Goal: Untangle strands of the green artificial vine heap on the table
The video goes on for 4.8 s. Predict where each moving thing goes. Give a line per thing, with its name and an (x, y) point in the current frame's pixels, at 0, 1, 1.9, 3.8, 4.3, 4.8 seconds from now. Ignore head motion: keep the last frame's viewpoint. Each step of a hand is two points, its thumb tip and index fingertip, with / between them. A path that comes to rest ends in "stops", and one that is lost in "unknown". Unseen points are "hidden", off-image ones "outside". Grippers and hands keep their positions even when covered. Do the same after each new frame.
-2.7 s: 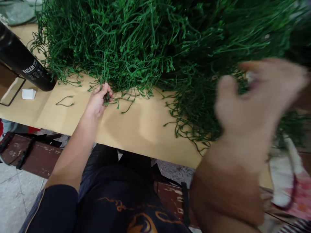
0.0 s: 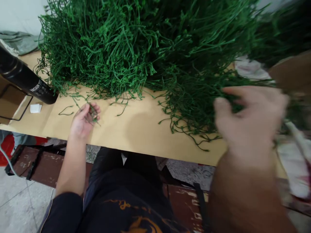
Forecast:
tangled green vine sprig: hidden hidden hidden hidden (142, 67) (125, 108)
thin green vine strand: (119, 104) (125, 108) hidden hidden hidden hidden
right hand: (217, 104)/(216, 83) (128, 109)/(127, 113) (154, 36)/(154, 36) (140, 71)/(137, 61) (156, 84)/(157, 99) (152, 131)/(153, 142)

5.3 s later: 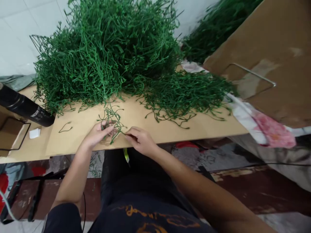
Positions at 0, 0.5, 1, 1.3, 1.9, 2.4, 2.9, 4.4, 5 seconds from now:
tangled green vine sprig: (111, 123) (113, 122) (112, 122) (112, 123) (115, 121) (117, 121) (120, 118) (117, 115) (118, 113)
left hand: (114, 125)/(114, 123) (114, 128)/(116, 134) (114, 129)/(116, 132) (114, 129)/(114, 134) (117, 126)/(114, 134) (120, 125)/(119, 127) (126, 118)/(128, 125) (123, 112)/(124, 113) (124, 111)/(124, 113)
right hand: (125, 136)/(126, 139) (128, 133)/(126, 133) (129, 132)/(127, 132) (127, 135)/(126, 135) (138, 135)/(136, 138) (141, 125)/(139, 132) (131, 135)/(131, 142) unknown

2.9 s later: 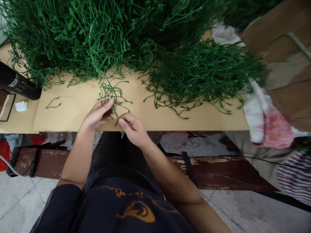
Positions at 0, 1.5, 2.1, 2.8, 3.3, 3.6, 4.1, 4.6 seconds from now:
tangled green vine sprig: (111, 98) (110, 94) (110, 93) (110, 93) (112, 92) (112, 93) (110, 93) (108, 94)
left hand: (117, 100)/(119, 107) (116, 92)/(117, 93) (117, 91)/(117, 93) (115, 88)/(116, 91) (118, 89)/(124, 90) (118, 88)/(127, 88) (110, 89)/(113, 95) (110, 88)/(120, 88)

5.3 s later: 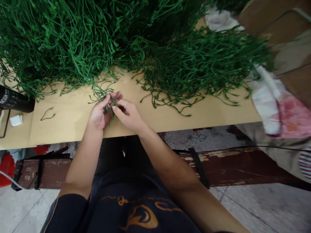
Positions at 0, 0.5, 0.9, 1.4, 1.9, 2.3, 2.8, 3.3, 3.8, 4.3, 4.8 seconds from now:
tangled green vine sprig: (105, 98) (100, 99) (105, 100) (107, 96) (111, 97) (111, 97) (111, 98) (105, 100) (104, 102) (103, 98) (109, 90)
thin green vine strand: hidden hidden hidden hidden hidden hidden hidden hidden (115, 115) (119, 100) (124, 93)
left hand: (109, 95)/(115, 96) (100, 92)/(106, 95) (108, 94)/(116, 95) (112, 94)/(120, 93) (100, 90)/(106, 89) (110, 92)/(110, 93) (111, 92)/(114, 94) (104, 94)/(107, 98) (100, 94)/(105, 95) (103, 88)/(108, 86) (113, 79)/(114, 86)
right hand: (113, 107)/(120, 112) (110, 135)/(119, 138) (160, 80)/(164, 76) (119, 98)/(120, 104) (125, 97)/(128, 106) (119, 102)/(123, 101) (113, 107)/(120, 114) (113, 126)/(122, 132) (122, 117)/(120, 121) (125, 99)/(127, 105) (123, 96)/(130, 91)

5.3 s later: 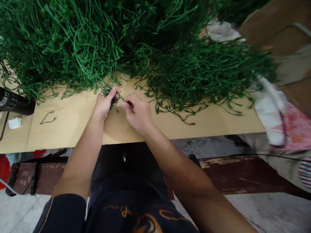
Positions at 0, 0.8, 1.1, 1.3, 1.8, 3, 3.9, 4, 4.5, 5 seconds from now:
left hand: (118, 85)/(118, 92) (115, 83)/(118, 91) (115, 83)/(119, 91) (114, 82)/(119, 90) (105, 78)/(107, 91) (107, 81)/(113, 85) (109, 80)/(114, 87) (109, 81)/(113, 87) (105, 82)/(110, 88) (112, 84)/(118, 88)
right hand: (124, 102)/(125, 107) (137, 92)/(140, 85) (127, 100)/(127, 102) (130, 96)/(131, 104) (111, 125)/(114, 132) (117, 104)/(124, 109) (131, 100)/(135, 109) (126, 103)/(132, 113) (117, 118)/(130, 128) (112, 108)/(117, 112)

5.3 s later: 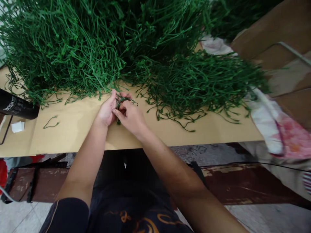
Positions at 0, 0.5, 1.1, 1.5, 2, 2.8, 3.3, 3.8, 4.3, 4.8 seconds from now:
tangled green vine sprig: (121, 102) (122, 102) (123, 107) (106, 107) (113, 107) (116, 107) (116, 108) (119, 107) stops
left hand: (114, 89)/(125, 97) (119, 91)/(131, 95) (117, 92)/(120, 100) (97, 90)/(101, 96) (110, 88)/(112, 96) (119, 91)/(118, 97) (115, 88)/(114, 96) (115, 88)/(116, 96) (120, 90)/(121, 96) (120, 95)/(122, 100)
right hand: (114, 110)/(122, 112) (117, 109)/(123, 109) (124, 111)/(128, 116) (114, 140)/(120, 144) (142, 97)/(142, 91) (117, 100)/(122, 101) (134, 96)/(127, 108) (171, 82)/(166, 82) (122, 102)/(122, 103) (124, 111)/(130, 117)

